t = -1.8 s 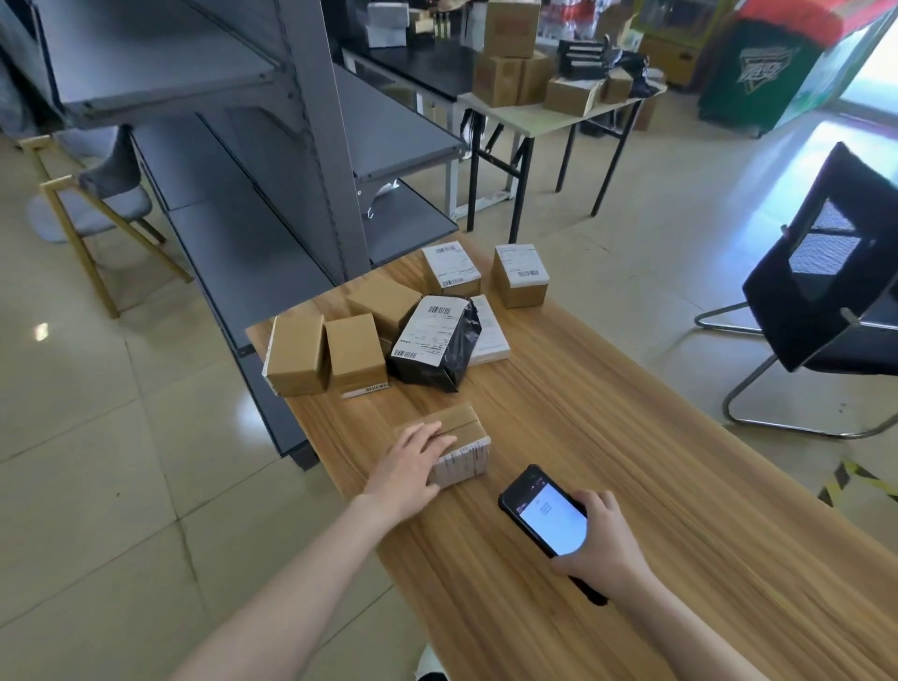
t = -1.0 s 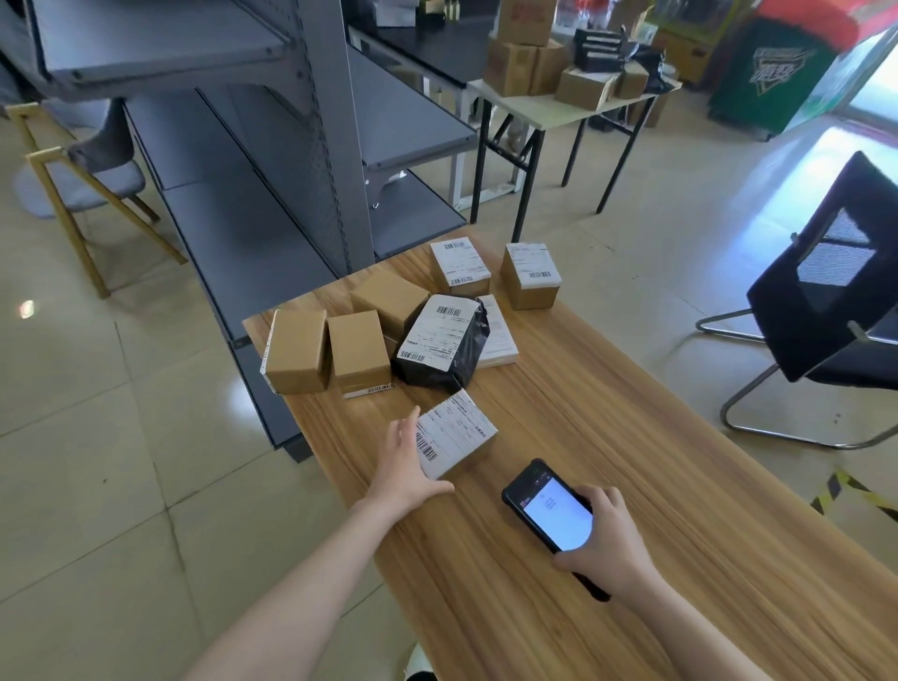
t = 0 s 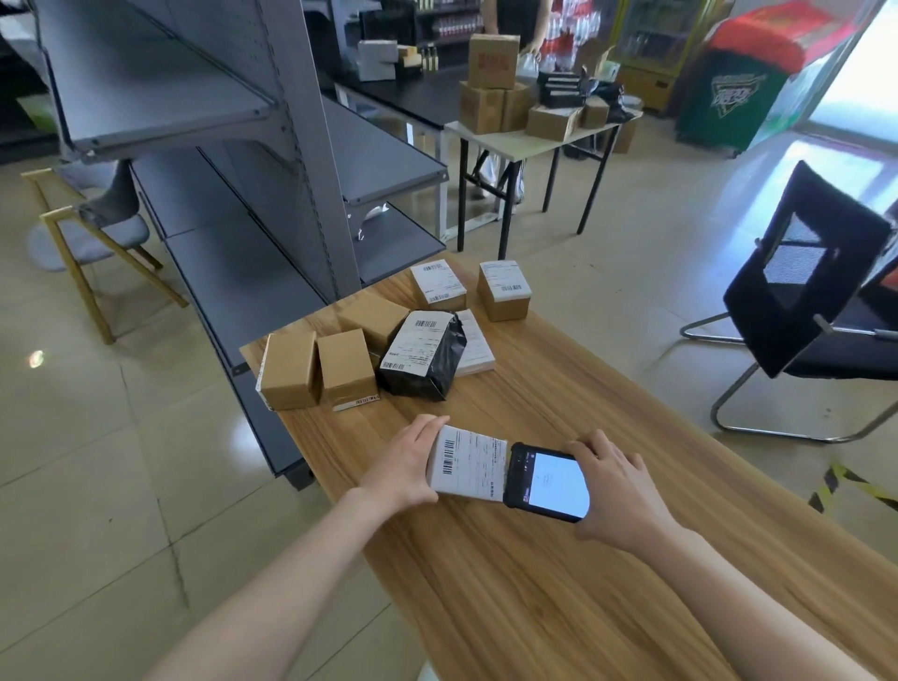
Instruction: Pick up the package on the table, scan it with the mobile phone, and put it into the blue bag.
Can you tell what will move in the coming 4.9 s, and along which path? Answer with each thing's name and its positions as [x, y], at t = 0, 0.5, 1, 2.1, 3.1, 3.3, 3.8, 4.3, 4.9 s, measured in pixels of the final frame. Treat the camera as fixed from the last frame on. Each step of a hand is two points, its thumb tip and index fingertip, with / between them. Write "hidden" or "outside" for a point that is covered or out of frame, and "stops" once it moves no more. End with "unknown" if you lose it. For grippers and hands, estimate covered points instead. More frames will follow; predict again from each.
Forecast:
black mobile phone: [550, 483] [726, 608] outside hidden hidden hidden hidden outside [200, 554]
small taped cardboard box with label: [467, 463] [628, 517] outside hidden hidden hidden hidden hidden hidden
left hand: [441, 496]/[446, 416] [589, 546]/[600, 462] outside unknown
right hand: [569, 527]/[559, 446] [714, 664]/[765, 580] outside unknown

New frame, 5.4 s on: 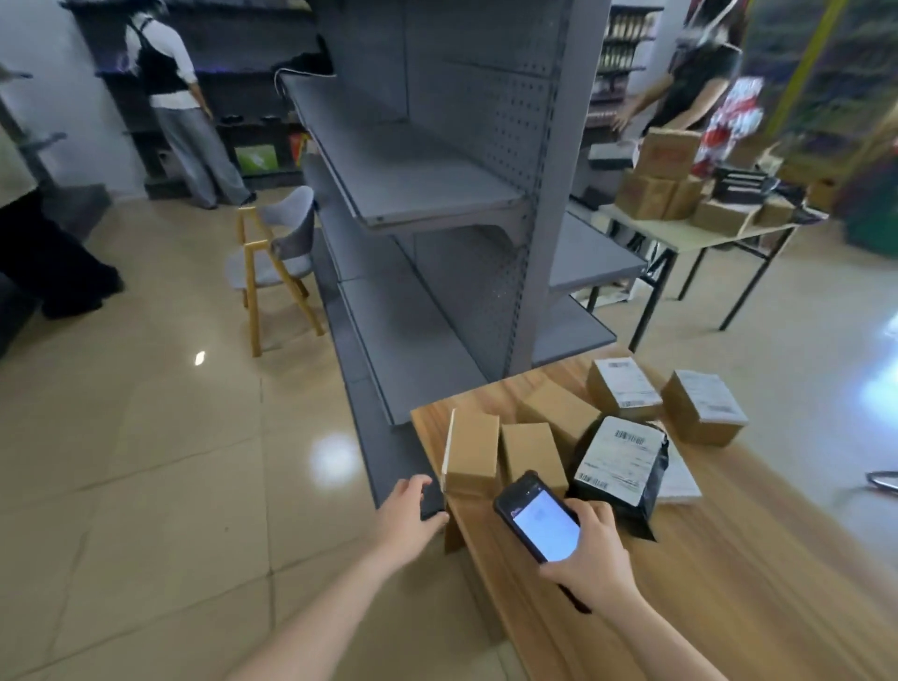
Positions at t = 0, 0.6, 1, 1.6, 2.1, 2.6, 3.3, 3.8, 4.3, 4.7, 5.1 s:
black mobile phone: [542, 525] [535, 442] [527, 422] [544, 427] [544, 427] [537, 414] [544, 429] outside hidden hidden hidden
narrow cardboard box with label: [471, 452] [472, 439] [461, 415] [480, 402] [473, 415] [464, 402] [461, 385] [641, 481] hidden hidden hidden
left hand: [448, 511]/[430, 479] [480, 451]/[447, 429] [458, 419]/[431, 395] [475, 424]/[455, 385] [458, 442]/[454, 396] [438, 420]/[454, 380] [431, 402]/[450, 362] [602, 510]/[618, 441] unknown
right hand: [531, 567]/[565, 499] [521, 468]/[553, 426] [517, 444]/[548, 408] [532, 452]/[567, 412] [533, 453]/[561, 408] [537, 439]/[542, 385] [534, 455]/[559, 402] outside/[814, 679] unknown

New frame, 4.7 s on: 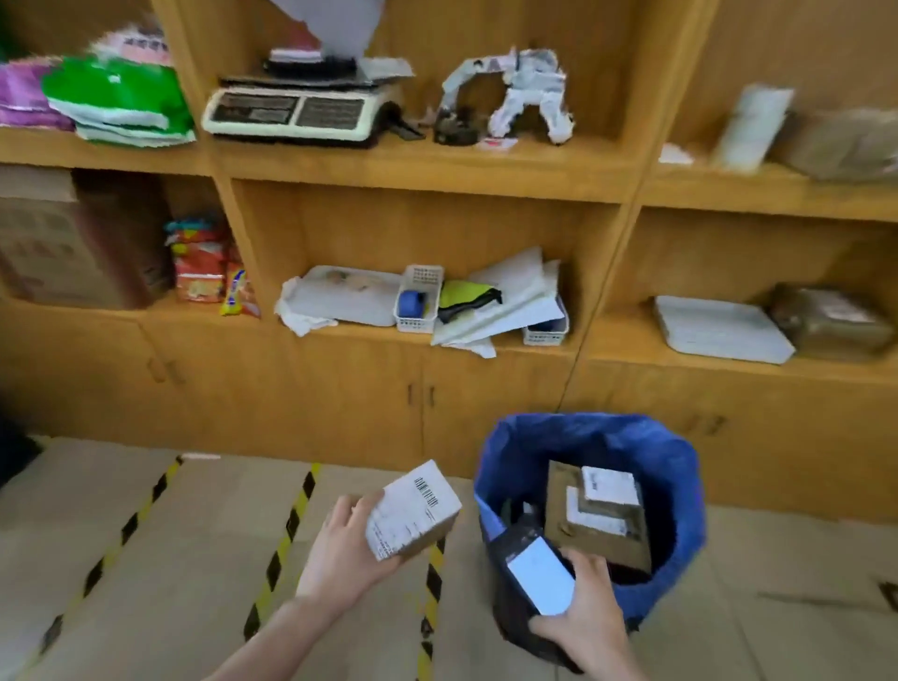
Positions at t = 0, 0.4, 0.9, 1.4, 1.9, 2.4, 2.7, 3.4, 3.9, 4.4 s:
black mobile phone: [537, 574] [628, 536] [605, 487] [573, 505] [565, 506] [571, 504] [583, 485] [446, 519] hidden hidden
narrow cardboard box with label: [413, 511] [520, 484] [526, 479] [519, 505] [521, 508] [512, 498] stops
left hand: [408, 552]/[383, 489] [533, 490]/[510, 451] [552, 474]/[526, 458] [534, 503]/[513, 482] [536, 516]/[520, 489] [535, 513]/[529, 483] [534, 484]/[531, 468] [350, 584]/[325, 563] unknown
right hand: [525, 619]/[556, 548] [620, 559]/[633, 530] [598, 503]/[617, 482] [563, 518]/[583, 499] [557, 521]/[577, 498] [561, 519]/[583, 500] [570, 502]/[598, 483] [457, 563]/[442, 499] unknown

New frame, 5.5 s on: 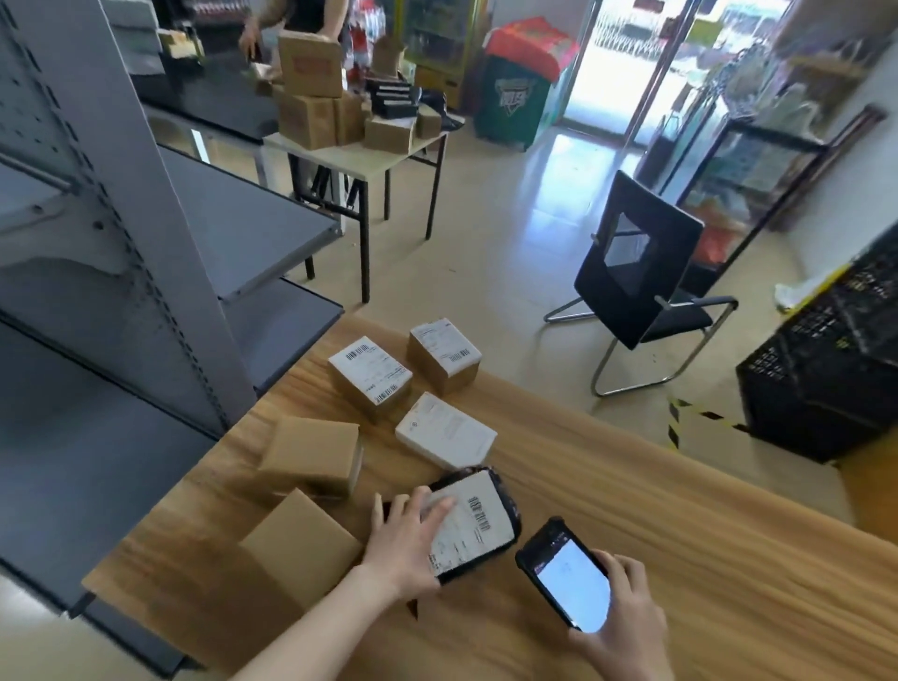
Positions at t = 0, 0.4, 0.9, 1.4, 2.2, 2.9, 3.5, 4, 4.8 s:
black mobile phone: [568, 579] [601, 630] [619, 640] outside hidden hidden hidden hidden hidden
black plastic parcel with label: [464, 524] [480, 553] [495, 549] [533, 574] outside hidden outside outside outside
left hand: [443, 577]/[452, 493] [441, 587]/[479, 507] [447, 557]/[503, 501] [501, 606]/[543, 532] outside unknown
right hand: [555, 636]/[587, 550] outside/[615, 584] outside/[634, 595] outside/[710, 674] unknown

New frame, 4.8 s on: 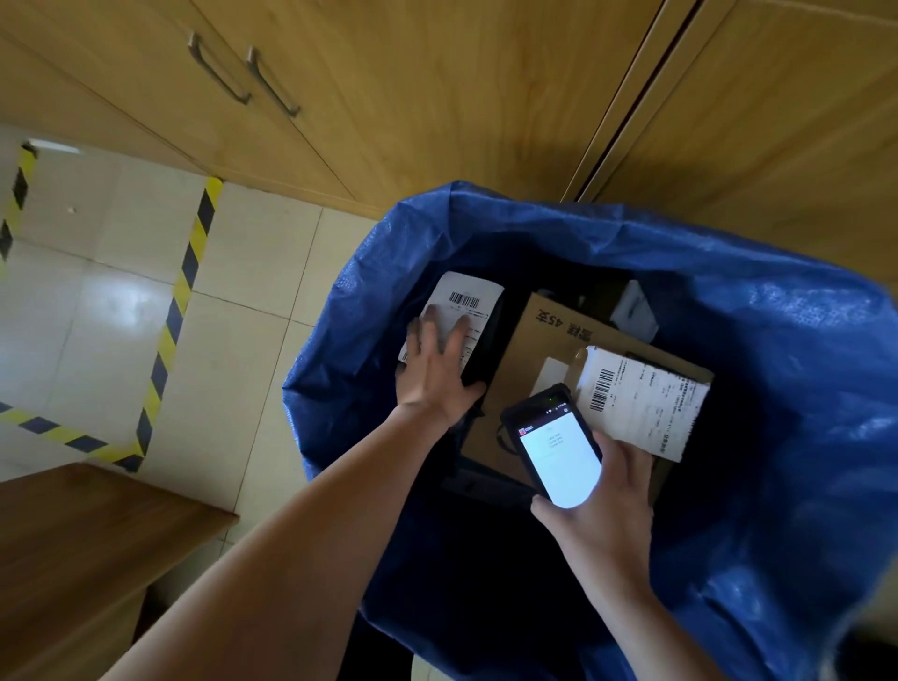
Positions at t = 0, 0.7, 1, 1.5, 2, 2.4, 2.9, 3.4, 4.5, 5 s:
black mobile phone: [557, 451] [452, 540] outside outside hidden hidden outside outside outside outside
black plastic parcel with label: [457, 320] [392, 399] stops
left hand: [482, 383]/[462, 314] [284, 414]/[282, 305] outside outside unknown
right hand: [540, 502]/[589, 435] [400, 632]/[516, 516] outside/[326, 654] outside unknown

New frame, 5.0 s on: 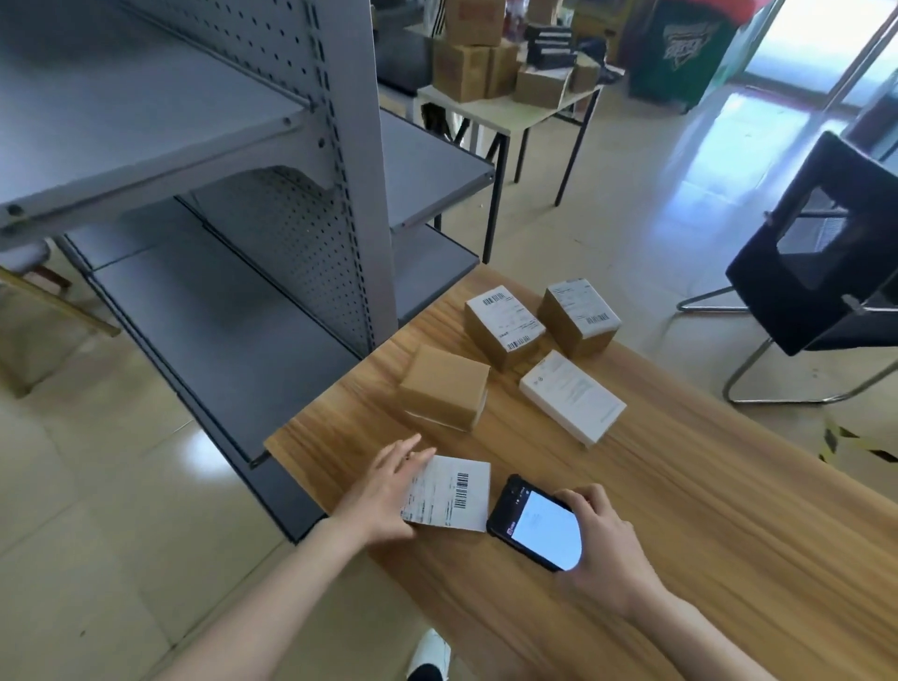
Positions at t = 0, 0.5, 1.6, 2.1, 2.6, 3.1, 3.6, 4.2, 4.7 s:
black mobile phone: [540, 525] [568, 509] outside hidden hidden hidden hidden hidden hidden
wide cardboard box with label: [446, 493] [470, 465] outside outside hidden hidden hidden hidden hidden
left hand: [413, 526]/[431, 444] [440, 481]/[469, 424] outside/[798, 621] outside unknown
right hand: [544, 574]/[551, 487] [575, 560]/[580, 474] outside unknown

